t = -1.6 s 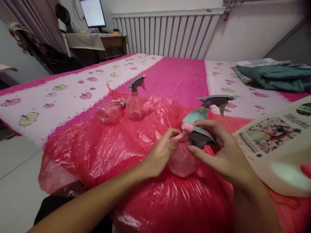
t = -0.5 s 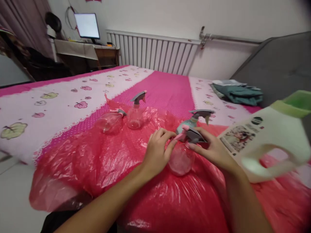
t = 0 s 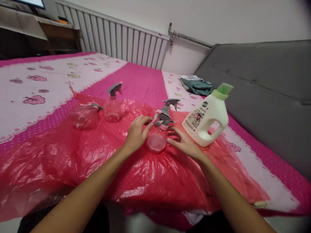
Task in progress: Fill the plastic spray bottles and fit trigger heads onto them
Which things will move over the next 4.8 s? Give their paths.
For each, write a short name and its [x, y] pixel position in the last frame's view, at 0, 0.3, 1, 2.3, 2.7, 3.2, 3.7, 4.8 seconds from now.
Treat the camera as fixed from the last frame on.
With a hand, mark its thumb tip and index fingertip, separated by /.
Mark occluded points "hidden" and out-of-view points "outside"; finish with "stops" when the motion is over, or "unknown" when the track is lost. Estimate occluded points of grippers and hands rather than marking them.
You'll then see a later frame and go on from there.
clear pink spray bottle: [156, 140] [160, 139] [161, 141] [163, 138] [158, 129] [158, 130] [159, 129] [156, 128]
grey trigger head with pink nozzle: [164, 118] [166, 120] [159, 128] [164, 116] [163, 112] [166, 114] [164, 116] [164, 113]
left hand: [153, 122]/[154, 123] [154, 122]/[155, 122] [164, 140]/[159, 119] [168, 127]/[167, 124] [159, 126]/[160, 124] [164, 128]/[165, 125] [162, 128]/[164, 125] [161, 122]/[158, 122]
right hand: [166, 137]/[164, 127] [166, 146]/[166, 128] [167, 159]/[167, 134] [177, 108]/[170, 122] [172, 104]/[168, 108] [169, 116]/[166, 112] [172, 114]/[170, 114] [167, 121]/[173, 122]

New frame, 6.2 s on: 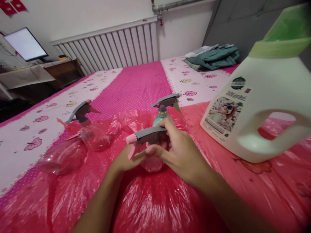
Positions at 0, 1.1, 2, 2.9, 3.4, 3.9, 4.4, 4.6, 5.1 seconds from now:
grey trigger head with pink nozzle: [148, 135] [153, 134] [145, 127] [147, 130] [147, 133] [147, 129] [148, 132] [149, 145] [149, 158]
right hand: [138, 146]/[156, 137] [164, 147]/[168, 139] [164, 140]/[166, 142] [156, 134]/[149, 139] [157, 132]/[148, 135] [159, 131]/[153, 132] [154, 141]/[153, 134] [150, 177]/[143, 127] [143, 177]/[133, 130]

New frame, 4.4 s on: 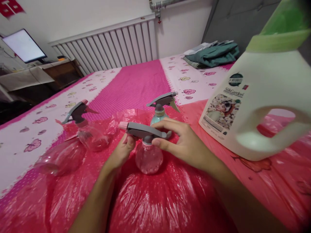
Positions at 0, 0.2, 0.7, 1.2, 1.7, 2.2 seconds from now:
clear pink spray bottle: [149, 158] [148, 164] [149, 164] [151, 162] [154, 164] [155, 163]
grey trigger head with pink nozzle: [144, 131] [144, 145] [144, 158] [150, 153] [148, 148] [148, 137]
left hand: [132, 134]/[144, 131] [130, 147]/[157, 153] [149, 160]/[158, 160] [152, 178]/[147, 168] [151, 177]/[160, 163] [148, 166]/[158, 141]
right hand: [149, 142]/[149, 134] [145, 177]/[137, 127] [139, 178]/[128, 131] [151, 165]/[133, 133] [144, 161]/[155, 140] [139, 155]/[155, 140]

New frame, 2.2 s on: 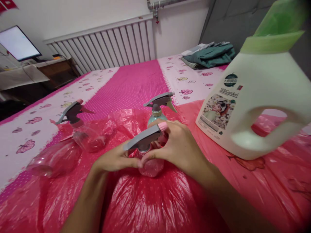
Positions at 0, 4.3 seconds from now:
clear pink spray bottle: [151, 164] [149, 155]
grey trigger head with pink nozzle: [145, 138] [143, 130]
left hand: [144, 167]/[155, 141] [147, 173]/[155, 130]
right hand: [135, 156]/[152, 140] [140, 149]/[142, 123]

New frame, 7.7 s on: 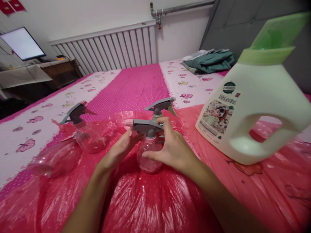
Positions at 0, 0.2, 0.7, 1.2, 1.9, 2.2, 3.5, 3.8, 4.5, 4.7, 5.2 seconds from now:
clear pink spray bottle: [150, 155] [149, 155] [149, 157] [148, 158] [148, 161] [148, 161] [147, 162] [148, 162] [145, 167] [144, 168] [142, 171]
grey trigger head with pink nozzle: [145, 126] [145, 126] [144, 128] [143, 130] [143, 132] [143, 134] [142, 135] [142, 134] [142, 145] [143, 146] [145, 150]
right hand: [142, 153]/[152, 126] [142, 153]/[152, 126] [141, 154]/[153, 128] [142, 164]/[145, 136] [144, 166]/[145, 136] [145, 169]/[144, 139] [139, 166]/[142, 131] [142, 175]/[139, 125] [142, 185]/[137, 123] [141, 187]/[137, 123] [142, 186]/[131, 136]

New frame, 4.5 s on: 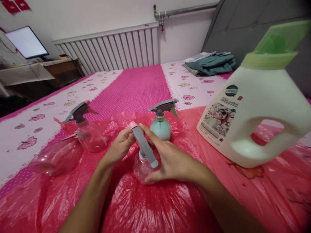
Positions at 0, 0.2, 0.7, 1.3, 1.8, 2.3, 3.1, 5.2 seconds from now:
clear pink spray bottle: [146, 168] [146, 168] [143, 171] [144, 171] [143, 171] [143, 172] [143, 171] [142, 176]
grey trigger head with pink nozzle: [144, 146] [145, 147] [147, 151] [146, 151] [148, 149] [147, 152] [146, 145] [138, 154]
left hand: [139, 133]/[142, 137] [143, 134]/[143, 136] [145, 135]/[143, 134] [144, 136]/[141, 134] [152, 138]/[146, 129] [139, 164]/[139, 137] [148, 167]/[143, 145] [146, 168]/[146, 144]
right hand: [143, 185]/[139, 124] [142, 187]/[140, 123] [144, 186]/[133, 136] [142, 192]/[134, 131] [144, 191]/[138, 132] [142, 193]/[140, 141] [146, 179]/[150, 144] [115, 179]/[130, 138]

